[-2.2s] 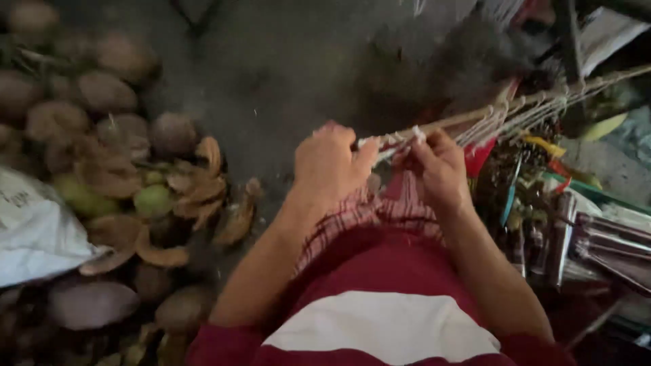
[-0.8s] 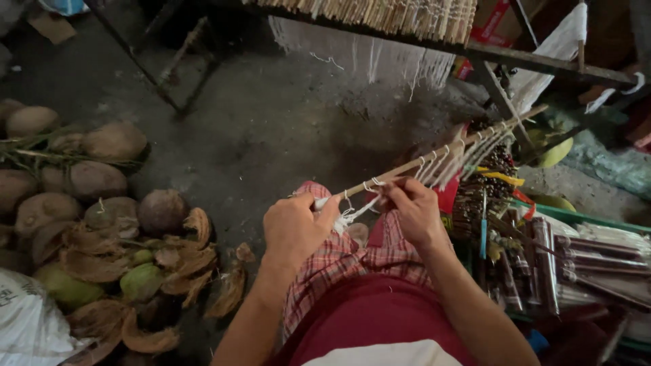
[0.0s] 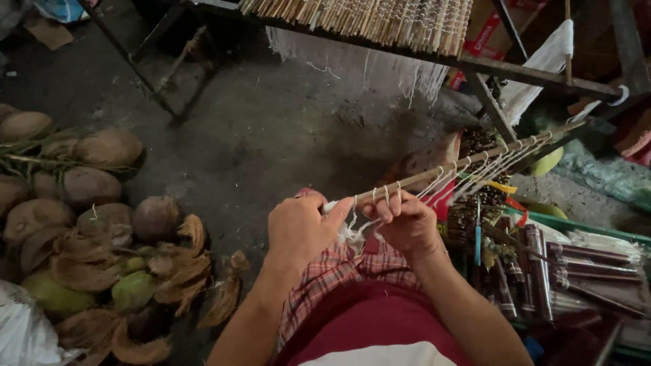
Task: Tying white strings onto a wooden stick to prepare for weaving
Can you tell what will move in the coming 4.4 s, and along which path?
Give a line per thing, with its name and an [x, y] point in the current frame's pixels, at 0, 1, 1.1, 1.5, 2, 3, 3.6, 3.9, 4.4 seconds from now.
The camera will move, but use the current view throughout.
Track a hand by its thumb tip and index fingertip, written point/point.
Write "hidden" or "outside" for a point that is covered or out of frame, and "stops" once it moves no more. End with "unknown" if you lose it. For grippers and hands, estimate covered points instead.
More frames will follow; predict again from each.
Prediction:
wooden stick with tied white strings: [453, 166] [440, 141] [441, 132] [445, 130] [466, 148] [483, 141] [468, 142] [467, 144] [455, 143]
bundle of white strings: [344, 224] [332, 209] [327, 212] [333, 194] [356, 207] [362, 222] stops
left hand: [354, 206]/[326, 217] [342, 195]/[308, 211] [342, 186]/[306, 205] [344, 184]/[323, 186] [360, 207]/[348, 190] [348, 212]/[363, 192] [342, 212]/[356, 197] [345, 213]/[360, 199] [339, 213]/[352, 200]
right hand: [399, 207]/[396, 214] [422, 191]/[422, 204] [410, 202]/[410, 213] [366, 213]/[367, 215] [380, 186]/[372, 187] [378, 207]/[380, 203] [396, 188]/[391, 194] [365, 209]/[370, 210] [394, 189]/[390, 191]

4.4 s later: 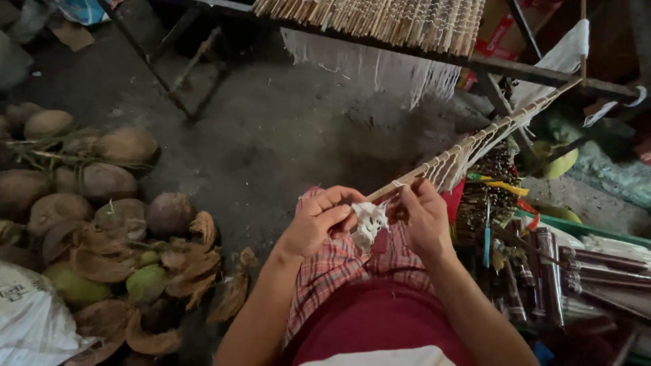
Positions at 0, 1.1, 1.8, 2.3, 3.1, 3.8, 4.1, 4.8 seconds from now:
wooden stick with tied white strings: [468, 142] [467, 142] [463, 151] [456, 117] [430, 120] [435, 132] [435, 134] [490, 123]
bundle of white strings: [368, 222] [360, 222] [369, 223] [353, 209] [343, 209] [343, 212] [345, 213] [382, 219]
left hand: [349, 210]/[363, 197] [348, 206]/[360, 197] [341, 209]/[351, 201] [331, 191]/[342, 183] [320, 188]/[334, 184] [320, 198]/[333, 188] [325, 197]/[338, 187] [380, 222]/[389, 195]
right hand: [405, 188]/[400, 190] [383, 201]/[386, 199] [406, 185]/[401, 192] [375, 232]/[380, 230] [487, 185]/[510, 39] [396, 189]/[396, 153] [409, 173]/[418, 143] [396, 193]/[397, 203]

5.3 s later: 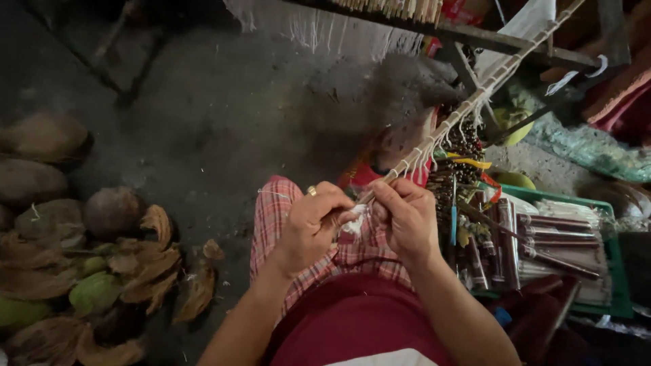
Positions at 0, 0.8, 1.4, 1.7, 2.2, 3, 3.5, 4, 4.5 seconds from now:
wooden stick with tied white strings: [473, 102] [487, 14] outside outside outside outside outside outside hidden
bundle of white strings: [353, 220] [341, 184] [304, 173] [300, 174] [305, 172] [303, 165] [306, 175] [298, 168] [302, 166]
left hand: [359, 218]/[356, 209] [315, 177]/[315, 178] [297, 173]/[296, 177] [297, 177]/[296, 180] [298, 175]/[296, 177] [297, 168]/[296, 169] [299, 170]/[299, 173] [303, 167]/[300, 171] [302, 165]/[302, 167]
right hand: [378, 181]/[379, 193] [442, 85]/[447, 116] outside [456, 0]/[460, 6] [441, 2]/[449, 16] [442, 130]/[449, 124] [443, 124]/[451, 123] [519, 108]/[533, 93] unknown

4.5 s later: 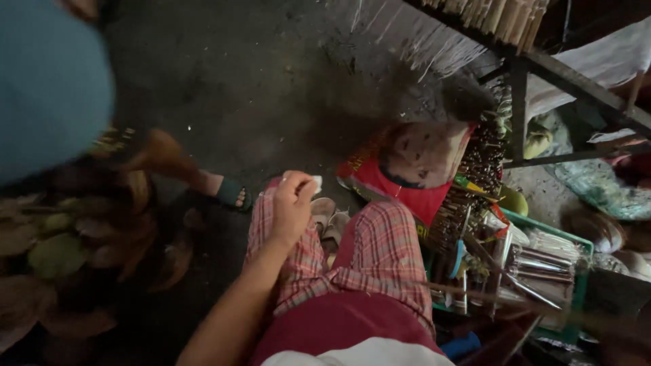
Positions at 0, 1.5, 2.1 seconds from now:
bundle of white strings: [313, 184] [371, 217] [409, 263]
bare wooden stick: hidden [439, 293] [398, 247]
left hand: [314, 183]/[313, 184] [362, 213]/[372, 210] [412, 261]/[412, 260]

